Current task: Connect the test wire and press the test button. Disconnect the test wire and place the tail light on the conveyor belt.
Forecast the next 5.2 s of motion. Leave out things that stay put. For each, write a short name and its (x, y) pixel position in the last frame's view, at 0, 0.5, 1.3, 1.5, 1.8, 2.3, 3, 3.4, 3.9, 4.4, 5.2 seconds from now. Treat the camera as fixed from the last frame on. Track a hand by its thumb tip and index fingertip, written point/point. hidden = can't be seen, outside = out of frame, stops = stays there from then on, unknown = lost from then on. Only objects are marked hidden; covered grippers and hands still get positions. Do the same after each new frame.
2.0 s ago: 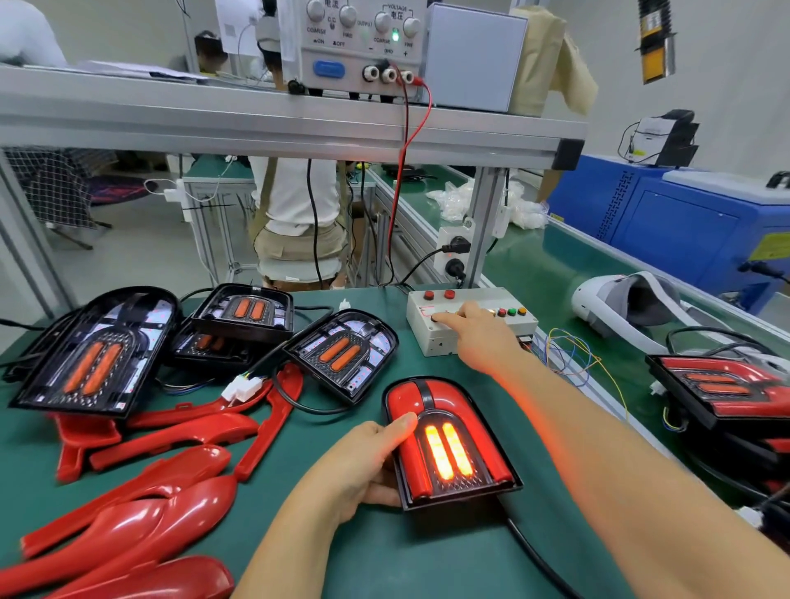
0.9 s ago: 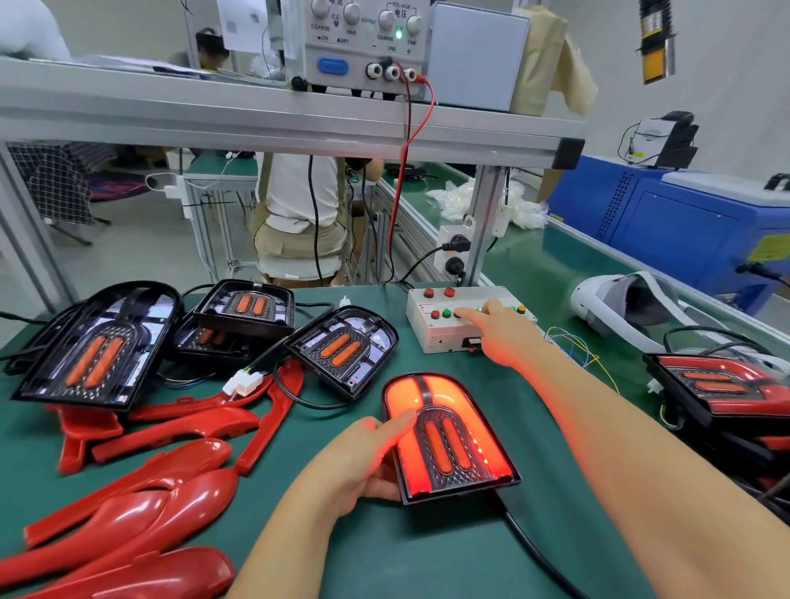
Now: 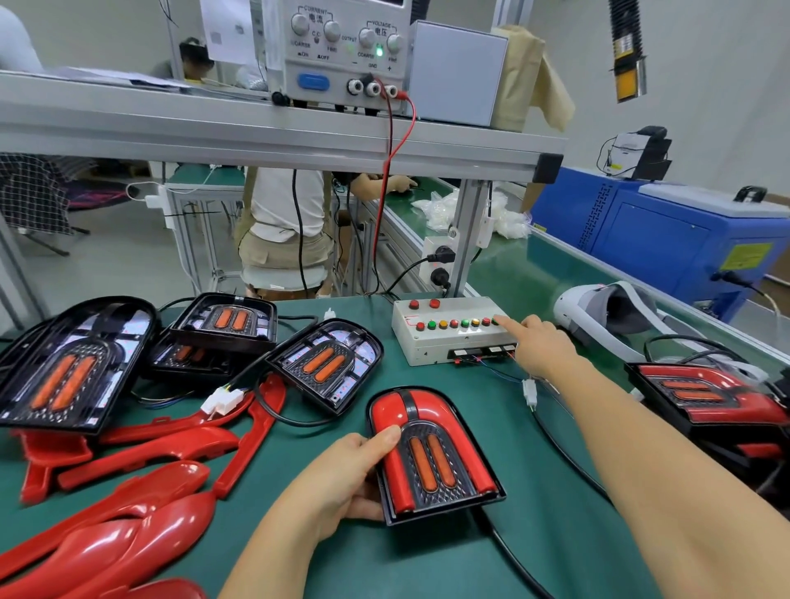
tail light with red housing: (432, 453) (432, 454) (422, 440) (415, 431) (381, 421) (381, 421) (381, 421) (381, 421) (426, 442) (454, 416) (512, 421)
test wire with white connector: (530, 387) (530, 387) (530, 387) (541, 399) (541, 387) (519, 368) (536, 433) (554, 432) stops
left hand: (403, 428)/(411, 460) (400, 427)/(395, 453) (399, 387)/(397, 379) (391, 391)/(391, 390) (511, 378)/(480, 396) (504, 377)/(502, 378) (513, 366)/(487, 388) (395, 362)/(393, 352) (419, 401)/(380, 405) (395, 390)/(438, 425) (465, 354)/(472, 383)
right hand: (524, 343)/(498, 312) (523, 340)/(506, 312) (558, 448)/(566, 450) (544, 441)/(548, 446) (530, 421)/(537, 431) (547, 376)/(519, 381) (569, 390)/(547, 394) (497, 418)/(481, 439) (458, 411)/(451, 430) (495, 399)/(476, 404) (552, 399)/(523, 401)

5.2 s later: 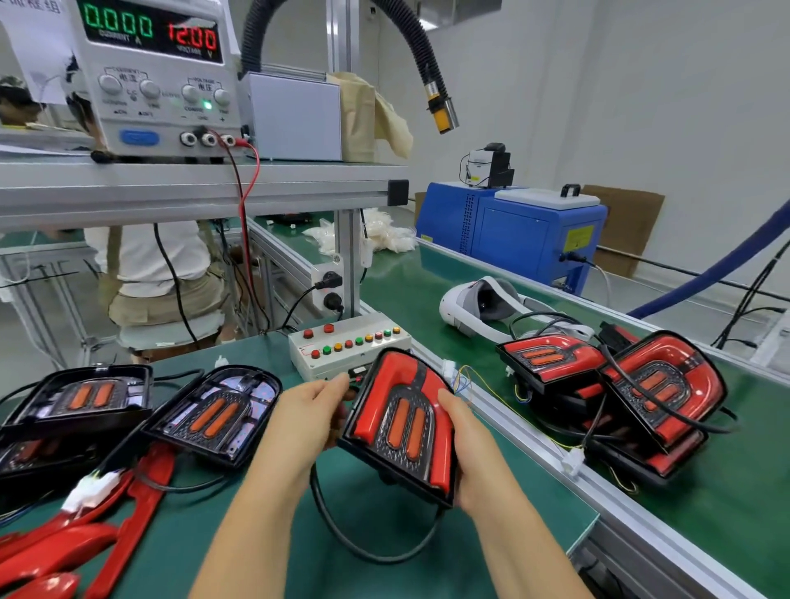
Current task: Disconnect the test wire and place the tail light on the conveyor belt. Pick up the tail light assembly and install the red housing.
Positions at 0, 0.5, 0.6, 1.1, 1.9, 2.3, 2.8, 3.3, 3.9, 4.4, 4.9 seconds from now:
tail light with red housing: (402, 422) (466, 385) (497, 365) (562, 327) (548, 334) stops
black tail light assembly: (86, 398) (86, 398) (86, 398) (86, 398) (86, 398) (86, 398) (86, 398) (86, 398) (86, 398) (96, 402) (113, 353)
left hand: (347, 373)/(359, 398) (414, 355)/(440, 382) (460, 363)/(443, 361) (530, 358)/(546, 346) (533, 381)/(539, 357) (533, 383)/(537, 360) (522, 385)/(512, 362) (473, 396)/(486, 389) (178, 383)/(155, 374) (91, 427)/(105, 377) (75, 378)/(72, 347)
right hand: (430, 393)/(410, 402) (502, 360)/(485, 363) (536, 341)/(527, 349) (596, 300)/(619, 319) (571, 313)/(598, 290) (615, 321)/(637, 307) (639, 354)/(646, 365) (660, 438)/(659, 443) (346, 421)/(346, 435) (244, 419)/(256, 423) (234, 369)/(230, 384)

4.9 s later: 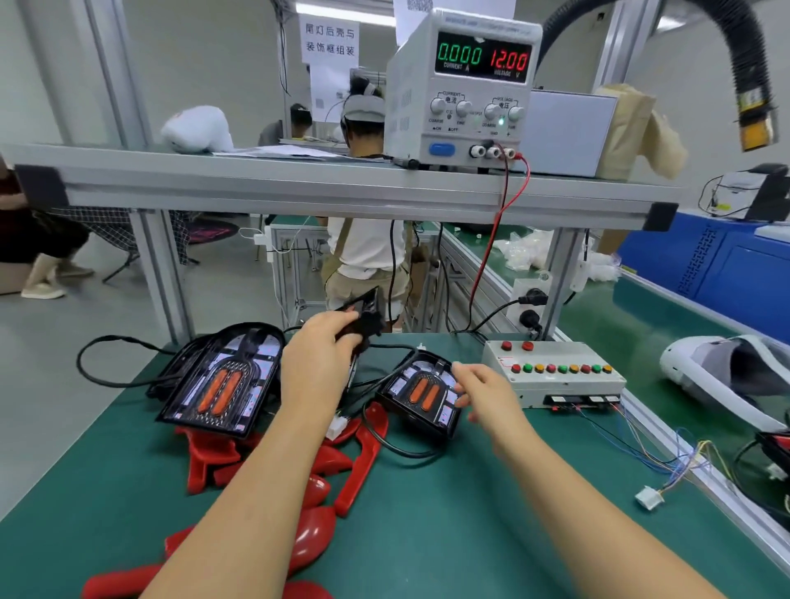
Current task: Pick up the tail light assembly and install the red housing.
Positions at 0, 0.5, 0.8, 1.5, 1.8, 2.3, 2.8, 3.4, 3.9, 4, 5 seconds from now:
black tail light assembly: (358, 319) (490, 493) (497, 535) (496, 508) (481, 514) (470, 541) (457, 544) (458, 558) (447, 557) (450, 559) (448, 574)
curved red housing piece: (326, 461) (326, 461) (326, 461) (326, 461) (326, 461) (326, 461) (318, 474) (555, 557) (549, 560) (556, 564) (545, 567)
left hand: (354, 333)/(355, 309) (491, 561)/(519, 570) (495, 598)/(479, 532) (376, 415)/(392, 423) (427, 447)/(432, 466) (404, 475)/(411, 462) (277, 459)/(281, 447) (467, 487)/(468, 467) (449, 482)/(460, 475) (453, 488)/(464, 479) (477, 477)/(447, 519)
right hand: (455, 361)/(447, 373) (519, 414)/(490, 434) (508, 464)/(482, 462) (543, 466)/(523, 465) (551, 529)/(535, 519) (539, 521)/(498, 520) (527, 517)/(489, 526) (539, 508)/(492, 519) (539, 505)/(490, 518) (529, 508)/(492, 514) (524, 493)/(492, 515)

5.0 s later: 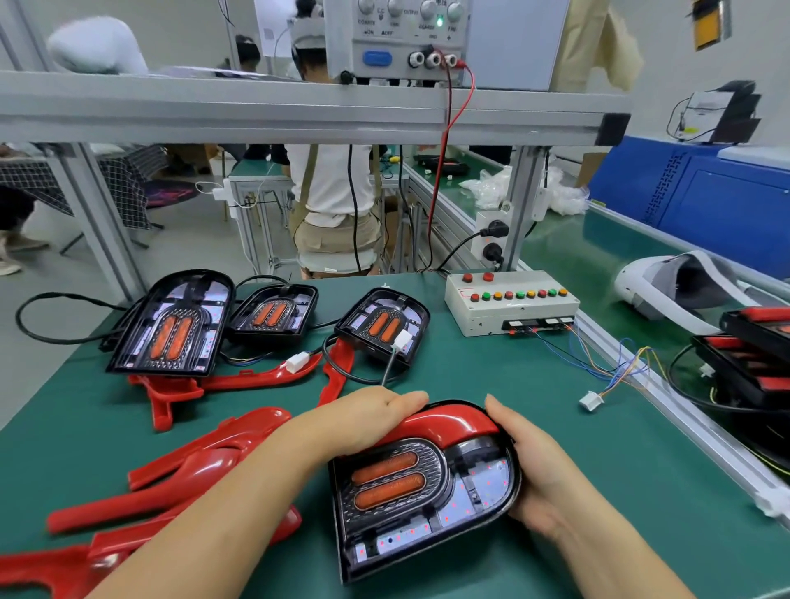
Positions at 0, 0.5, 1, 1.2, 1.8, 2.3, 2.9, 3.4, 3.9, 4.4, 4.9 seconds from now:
black tail light assembly: (420, 487) (419, 484) (420, 489) (423, 489) (423, 492) (423, 489) (424, 486) (426, 487) (427, 477) (429, 470) (430, 454)
curved red housing piece: (432, 426) (434, 422) (435, 427) (434, 428) (438, 431) (447, 427) (433, 429) (431, 428) (426, 426) (418, 438) (402, 434)
left hand: (427, 392)/(400, 431) (420, 397)/(417, 429) (405, 390)/(422, 374) (424, 373)/(403, 421) (392, 390)/(433, 366) (394, 401)/(437, 363) (406, 385)/(395, 403) (400, 380)/(388, 387) (402, 391)/(376, 438) (232, 391)/(235, 394) (223, 446)/(208, 446)
right hand: (472, 403)/(445, 426) (477, 406)/(451, 426) (473, 414)/(454, 413) (479, 408)/(455, 413) (477, 421)/(451, 416) (471, 414)/(448, 415) (462, 434)/(448, 417) (469, 424)/(454, 413) (483, 407)/(456, 421) stops

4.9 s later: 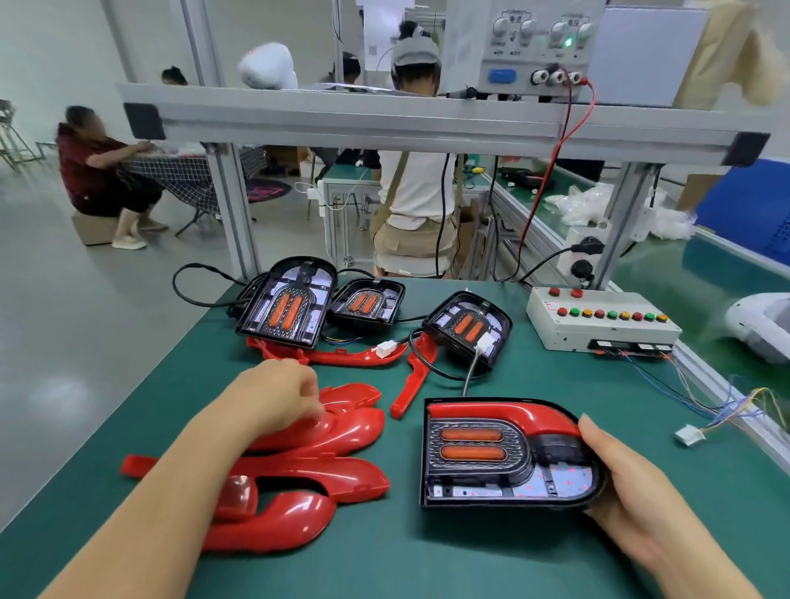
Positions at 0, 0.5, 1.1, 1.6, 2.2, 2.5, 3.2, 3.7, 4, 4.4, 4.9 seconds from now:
black tail light assembly: (509, 453) (505, 453) (504, 451) (504, 455) (512, 448) (512, 452) (531, 441) (522, 430) (527, 426) (544, 435) (535, 442)
curved red housing piece: (512, 414) (511, 413) (508, 416) (508, 419) (517, 413) (518, 410) (534, 395) (521, 382) (526, 379) (538, 385) (536, 399)
curved red housing piece: (339, 433) (358, 404) (559, 473) (565, 481) (564, 477) (544, 486) (563, 474) (556, 460) (561, 456) (580, 465) (578, 476)
left hand: (325, 408)/(314, 406) (372, 414)/(345, 406) (560, 497)/(526, 467) (562, 541)/(533, 504) (566, 502)/(527, 495) (512, 436)/(477, 415) (509, 471)/(495, 436) (507, 464)/(483, 425) (503, 457)/(479, 419) (532, 488)/(495, 419) (554, 534)/(521, 433)
right hand: (572, 422)/(541, 431) (575, 432)/(544, 430) (589, 420)/(543, 429) (582, 428)/(547, 431) (556, 447)/(545, 412) (550, 456)/(549, 413) (585, 432)/(568, 401) (591, 426)/(553, 423) (598, 424)/(560, 414) (637, 383)/(575, 401) (623, 377)/(585, 407)

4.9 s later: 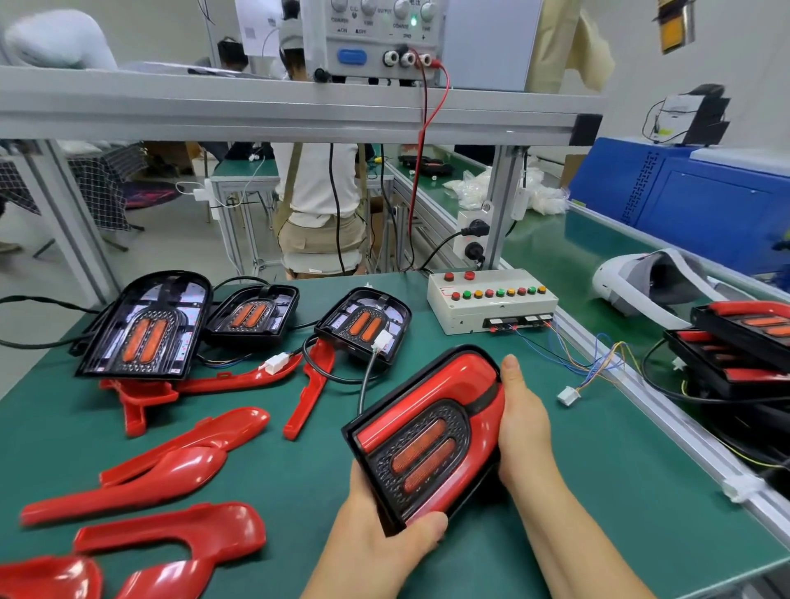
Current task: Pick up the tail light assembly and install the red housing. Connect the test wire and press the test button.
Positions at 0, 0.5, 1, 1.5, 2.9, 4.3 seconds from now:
test wire with white connector: (568, 395) (568, 395) (568, 395) (568, 395) (568, 395) (482, 348)
black tail light assembly: (428, 438) (424, 440) (430, 458) (435, 456) (399, 484) (399, 483)
curved red housing piece: (426, 394) (425, 394) (435, 387) (435, 383) (370, 442) (378, 437)
curved red housing piece: (467, 467) (464, 465) (462, 479) (463, 475) (446, 479) (446, 475)
left hand: (446, 534)/(409, 435) (445, 530)/(407, 437) (399, 377)/(395, 359) (392, 383)/(418, 332) (419, 410)/(386, 423) (441, 354)/(444, 354)
right hand: (505, 355)/(475, 391) (499, 338)/(469, 381) (483, 330)/(466, 386) (456, 328)/(448, 324) (462, 417)/(484, 423) (490, 345)/(482, 343)

